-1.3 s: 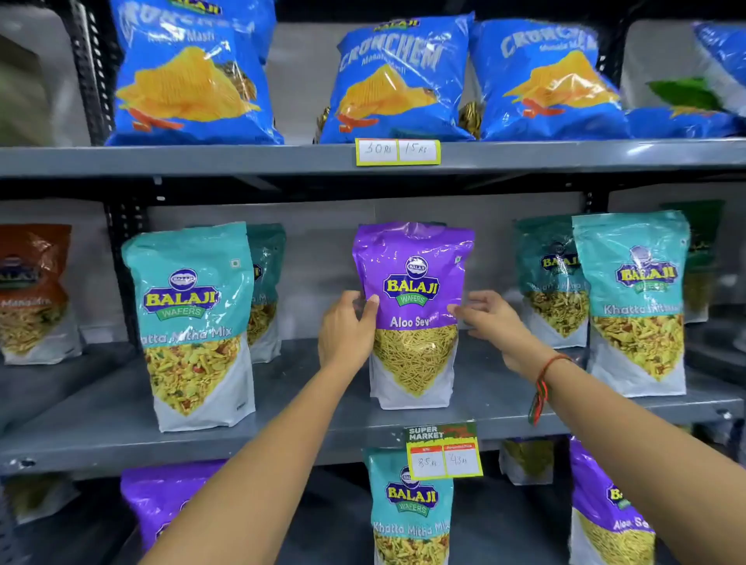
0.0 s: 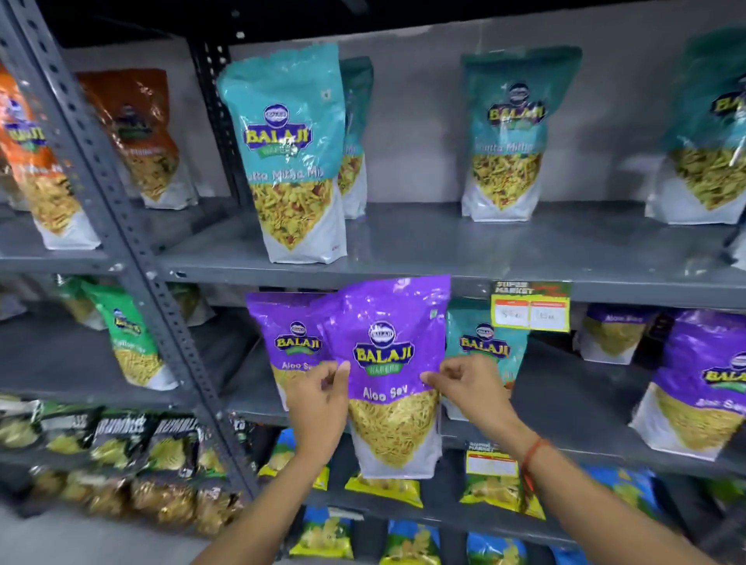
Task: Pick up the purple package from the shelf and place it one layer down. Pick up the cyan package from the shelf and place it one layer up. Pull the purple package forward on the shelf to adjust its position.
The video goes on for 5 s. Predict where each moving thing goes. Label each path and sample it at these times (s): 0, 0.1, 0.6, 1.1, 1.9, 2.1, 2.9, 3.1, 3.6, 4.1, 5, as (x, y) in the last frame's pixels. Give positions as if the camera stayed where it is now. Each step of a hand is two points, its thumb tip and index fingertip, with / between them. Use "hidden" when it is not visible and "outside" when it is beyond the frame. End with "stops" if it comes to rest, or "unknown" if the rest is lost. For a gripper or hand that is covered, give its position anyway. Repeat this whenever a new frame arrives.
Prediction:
purple Balaji Aloo Sev pouch: (389, 379) (389, 377) (386, 369) (389, 363) stops
cyan Balaji Khatta Mitha pouch: (485, 350) (485, 350) (485, 350) (485, 350) (502, 387) (513, 423) (506, 162) (494, 174) (494, 174) (520, 173) (531, 165)
left hand: (343, 361)/(341, 386) (349, 363)/(340, 389) (356, 359)/(354, 372) (449, 373)/(439, 364) (459, 378)/(463, 386) (462, 410)/(463, 414) (454, 135)/(457, 139) (452, 135)/(447, 138) (474, 245)/(452, 226) (508, 255)/(483, 227) (372, 358)/(352, 349)
right hand: (421, 377)/(440, 397) (417, 378)/(431, 393) (416, 372)/(423, 385) (488, 374)/(491, 377) (535, 391)/(540, 404) (556, 420)/(558, 437) (579, 139)/(578, 158) (558, 148)/(556, 165) (507, 258)/(517, 219) (532, 259)/(539, 215) (453, 348)/(467, 343)

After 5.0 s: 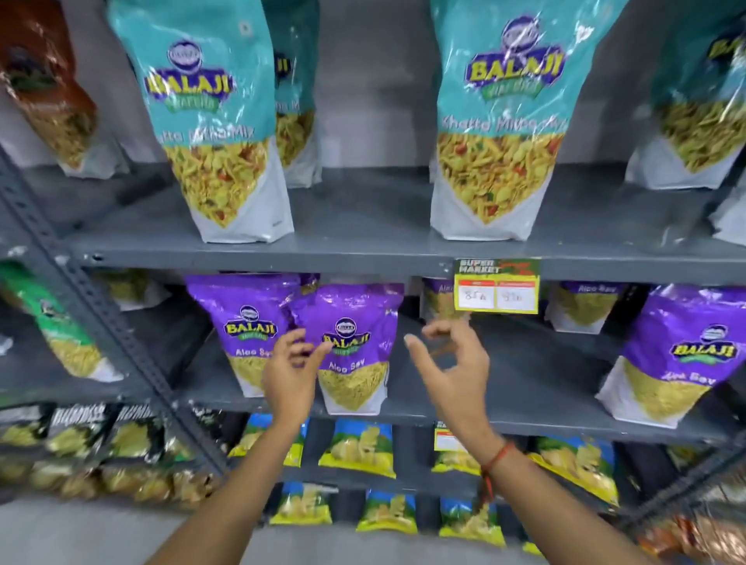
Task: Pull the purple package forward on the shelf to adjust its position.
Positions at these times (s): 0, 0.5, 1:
purple Balaji Aloo Sev pouch: (350, 350) (350, 353) (423, 352)
left hand: (327, 344)/(307, 335) (352, 405)/(329, 384) (431, 390)/(407, 379)
right hand: (410, 336)/(425, 331) (365, 408)/(376, 383) (440, 395)/(447, 366)

